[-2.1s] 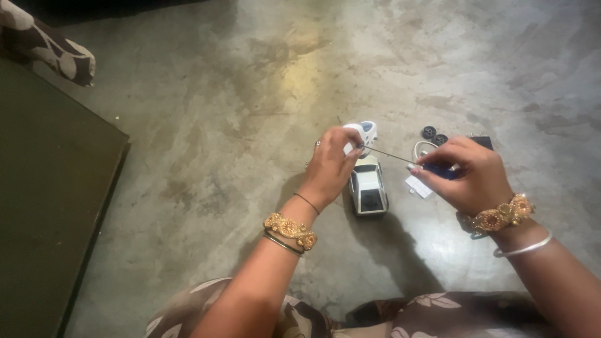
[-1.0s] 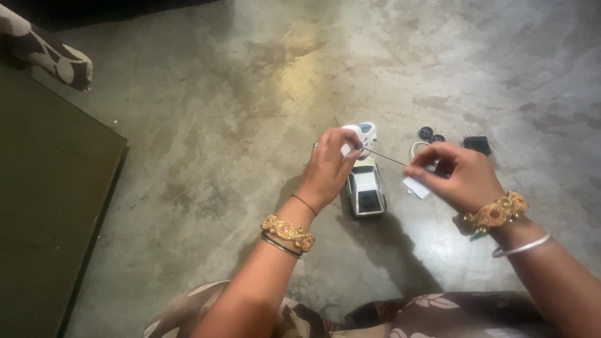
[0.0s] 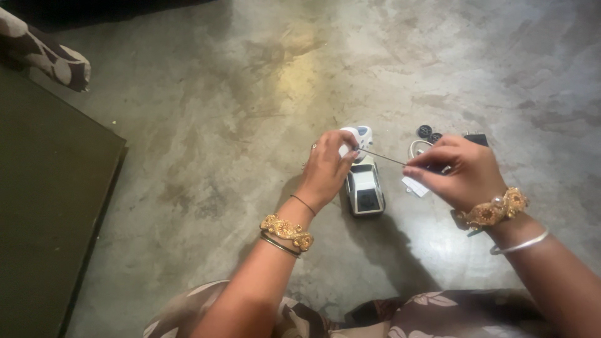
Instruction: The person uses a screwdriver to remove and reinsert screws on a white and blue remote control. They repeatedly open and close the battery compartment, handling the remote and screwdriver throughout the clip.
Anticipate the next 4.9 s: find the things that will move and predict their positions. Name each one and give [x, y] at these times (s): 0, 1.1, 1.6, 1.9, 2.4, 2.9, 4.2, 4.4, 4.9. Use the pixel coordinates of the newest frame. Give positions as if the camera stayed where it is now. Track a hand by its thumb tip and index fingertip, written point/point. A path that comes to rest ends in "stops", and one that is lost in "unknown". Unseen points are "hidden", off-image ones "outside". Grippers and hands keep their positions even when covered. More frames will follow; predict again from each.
white and blue remote control: [355, 141] [358, 143] [355, 145] [346, 143] [358, 148] [365, 154] [299, 130] [300, 134] [360, 154]
blue-handled screwdriver: [410, 166] [417, 168] [430, 164] [422, 161] [386, 180] stops
left hand: [353, 154]/[350, 141] [356, 156]/[355, 142] [351, 146]/[348, 129] [320, 143]/[323, 127] [330, 138]/[341, 130] [341, 146]/[349, 133] [308, 127]/[310, 128] [310, 132]/[309, 130] [372, 159]/[374, 159]
right hand: [409, 174]/[414, 166] [410, 174]/[410, 165] [416, 161]/[417, 153] [416, 165]/[416, 144] [405, 150]/[393, 144] [390, 161]/[390, 139] [344, 164]/[341, 162] [342, 155]/[339, 153] [409, 146]/[407, 145]

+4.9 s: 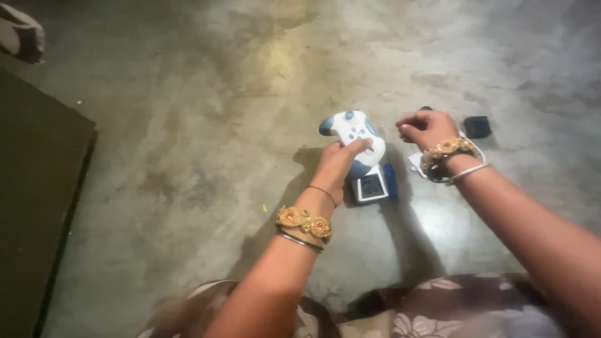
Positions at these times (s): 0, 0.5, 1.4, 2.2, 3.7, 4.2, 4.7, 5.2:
white and blue remote control: [355, 137] [374, 147] [370, 139] [357, 129] [359, 118] [322, 114] [269, 124] [276, 124]
small blue joystick cap: hidden hidden hidden [388, 136] [383, 132] [341, 122] [288, 121] [295, 120]
left hand: [368, 142]/[369, 142] [385, 162]/[384, 156] [381, 160]/[377, 146] [376, 144]/[360, 131] [370, 142]/[355, 119] [332, 128]/[332, 119] [284, 128]/[280, 120] [291, 126]/[289, 118]
right hand: [403, 128]/[400, 126] [443, 143]/[441, 138] [434, 154]/[439, 149] [396, 137]/[394, 128] [390, 137]/[395, 112] [364, 127]/[367, 119] [316, 143]/[316, 143] [309, 157]/[315, 153]

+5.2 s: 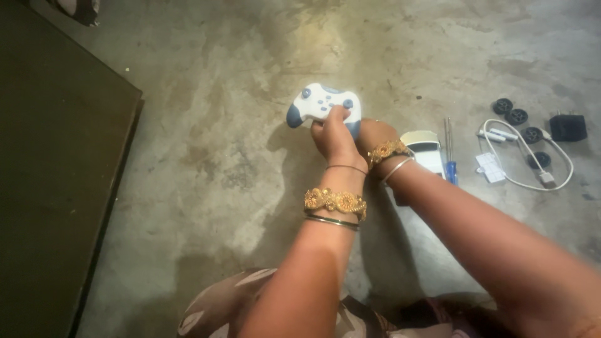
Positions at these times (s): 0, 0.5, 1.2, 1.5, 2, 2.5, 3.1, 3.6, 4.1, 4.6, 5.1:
white and blue remote control: [324, 106] [335, 103] [429, 116] [434, 117] [436, 119] [436, 120] [434, 122] [434, 124] [423, 121] [416, 116] [409, 110]
blue-handled screwdriver: [450, 161] [450, 161] [450, 161] [450, 161] [450, 161] [450, 161] [450, 161] [450, 161] [450, 161] [454, 172] [472, 162]
small blue joystick cap: [347, 103] [359, 105] [454, 138] [459, 139] [464, 140] [465, 142] [460, 139] [464, 142] [445, 135] [439, 131] [433, 126]
left hand: [342, 110]/[339, 100] [353, 107]/[349, 102] [441, 141]/[427, 121] [447, 141]/[432, 122] [449, 142]/[433, 126] [450, 143]/[434, 126] [448, 142]/[436, 131] [449, 143]/[435, 131] [438, 138]/[426, 125] [434, 137]/[416, 121] [427, 134]/[409, 115]
right hand: [352, 147]/[358, 143] [367, 135]/[371, 130] [473, 134]/[466, 132] [470, 137]/[468, 134] [478, 138]/[476, 133] [475, 142]/[475, 135] [491, 142]/[481, 127] [478, 146]/[473, 136] [473, 162]/[461, 150] [445, 181]/[440, 170] [452, 168]/[454, 157]

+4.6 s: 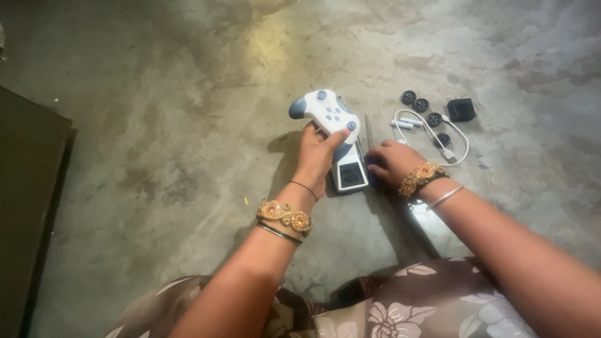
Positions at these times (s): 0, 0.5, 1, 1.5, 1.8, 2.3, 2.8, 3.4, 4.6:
white and blue remote control: [330, 115] [324, 111] [311, 105] [316, 106] [317, 106] [318, 106] [319, 106] [314, 104] [314, 102]
blue-handled screwdriver: [372, 160] [382, 149] [410, 103] [397, 113] [394, 116] [394, 117] [392, 120] [387, 131] [383, 133]
small blue joystick cap: [351, 126] [346, 122] [334, 118] stops
left hand: [345, 131]/[334, 120] [340, 129]/[327, 115] [328, 125]/[311, 108] [332, 128]/[321, 108] [334, 129]/[322, 109] [336, 129]/[323, 109] [338, 128]/[323, 108] [330, 128]/[310, 104] [332, 127]/[314, 104]
right hand: [375, 169]/[371, 160] [378, 157]/[378, 147] [415, 112]/[413, 98] [409, 118]/[403, 115] [406, 114]/[399, 115] [409, 117]/[401, 115] [404, 120]/[396, 119] [395, 134]/[394, 126] [397, 131]/[397, 120]

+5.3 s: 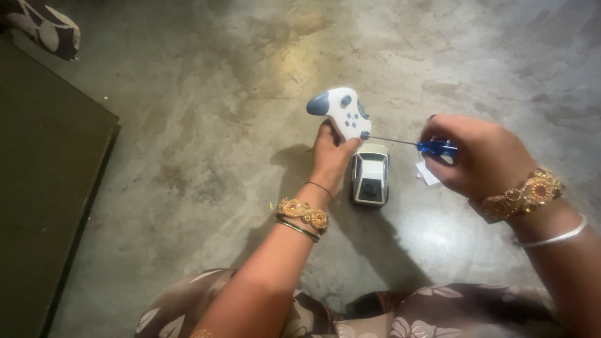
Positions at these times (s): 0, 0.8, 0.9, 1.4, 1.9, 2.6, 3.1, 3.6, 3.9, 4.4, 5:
blue-handled screwdriver: [419, 146] [423, 136] [421, 136] [416, 136] [408, 116] [416, 116] [418, 123] [419, 121] [419, 130] [411, 134] [413, 134]
left hand: [359, 139]/[346, 118] [360, 138]/[346, 119] [359, 139]/[346, 120] [363, 134]/[355, 118] [364, 135]/[354, 118] stops
right hand: [425, 152]/[428, 145] [428, 145]/[437, 140] [424, 146]/[430, 139] [415, 149]/[424, 139] [407, 116]/[419, 111] [422, 121]/[450, 118] [420, 134]/[428, 121] [424, 132]/[425, 116] [422, 137]/[447, 137] [420, 140]/[417, 131] [428, 142]/[420, 134]

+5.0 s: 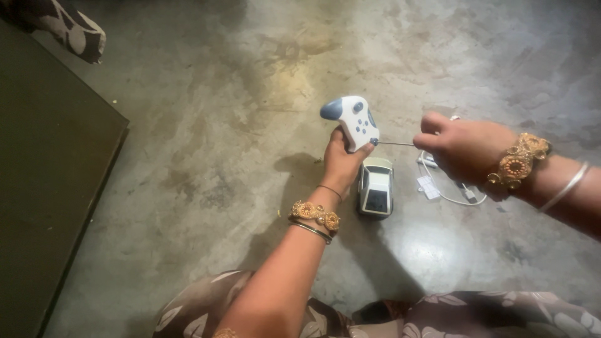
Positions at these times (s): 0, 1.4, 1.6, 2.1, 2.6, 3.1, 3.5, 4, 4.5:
blue-handled screwdriver: [415, 145] [411, 146] [416, 150] [416, 147] [416, 151] [415, 153] [425, 149] [449, 165] [439, 160]
right hand: [429, 152]/[421, 144] [420, 154]/[423, 151] [420, 150]/[421, 151] [438, 159]/[427, 154] [427, 157]/[419, 156] [423, 157]/[414, 157] [437, 160]/[422, 151] [453, 172]/[451, 159] [439, 170]/[437, 159]

